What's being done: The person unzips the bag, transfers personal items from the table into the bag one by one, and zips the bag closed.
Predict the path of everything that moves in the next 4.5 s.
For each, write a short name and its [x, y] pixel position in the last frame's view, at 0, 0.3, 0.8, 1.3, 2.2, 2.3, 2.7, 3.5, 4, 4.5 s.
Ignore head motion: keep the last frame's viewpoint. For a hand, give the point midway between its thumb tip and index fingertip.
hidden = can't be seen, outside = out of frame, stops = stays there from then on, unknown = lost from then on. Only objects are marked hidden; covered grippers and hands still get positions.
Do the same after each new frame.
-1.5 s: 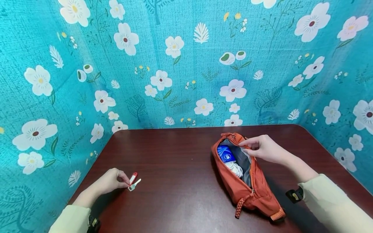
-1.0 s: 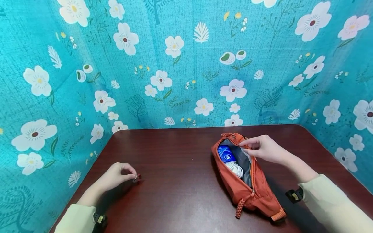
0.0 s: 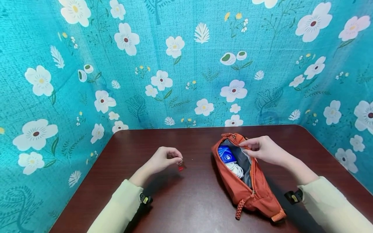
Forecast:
keys with red tag: [181, 166] [189, 161] [201, 159] [215, 156] [231, 162] [231, 162] [229, 162] hidden hidden hidden
left hand: [185, 161] [193, 157] [206, 154] [221, 149] [237, 158] [238, 159] [234, 158] [235, 176] [237, 176] [239, 173]
right hand: [244, 150] [244, 150] [244, 150] [243, 150] [245, 150] [245, 150] [245, 150] [244, 151] [243, 151] [255, 156]

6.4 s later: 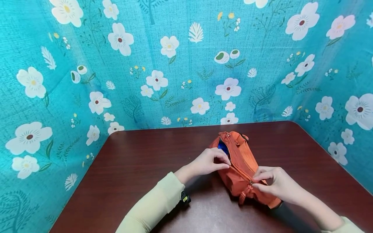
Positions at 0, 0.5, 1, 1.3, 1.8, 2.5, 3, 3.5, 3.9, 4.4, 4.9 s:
left hand: [233, 167] [241, 186] [247, 189] [247, 188] [241, 181] [221, 156] [217, 138] [218, 129] [222, 124] stops
right hand: [255, 185] [253, 183] [252, 183] [252, 183] [252, 184] [256, 186] [259, 189] [260, 193] [261, 195] [244, 170] [234, 158]

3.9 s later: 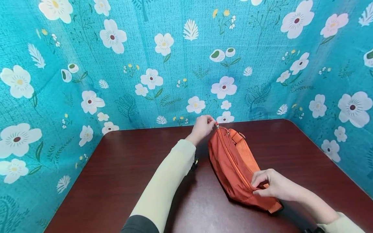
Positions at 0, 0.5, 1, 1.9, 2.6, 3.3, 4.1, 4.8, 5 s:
orange zippered waist bag: [238, 168] [237, 170] [237, 169] [236, 169] [236, 169] [235, 171] [236, 171] [232, 167] [229, 166]
left hand: [218, 123] [218, 125] [219, 125] [217, 125] [218, 128] [213, 130] [220, 138] [210, 141] [204, 143]
right hand: [257, 194] [240, 169] [230, 157] [230, 167] [231, 166] [241, 170] [252, 191] [256, 183] [256, 178]

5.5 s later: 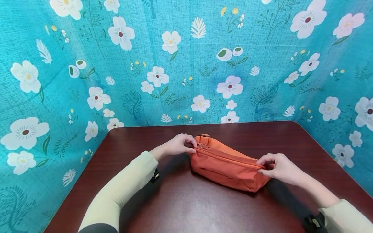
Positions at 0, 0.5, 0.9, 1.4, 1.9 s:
orange zippered waist bag: [227, 166] [223, 167] [216, 167] [207, 169] [208, 168]
left hand: [199, 151] [193, 161] [186, 166] [180, 167] [181, 167]
right hand: [261, 170] [256, 164] [249, 160] [241, 159] [241, 159]

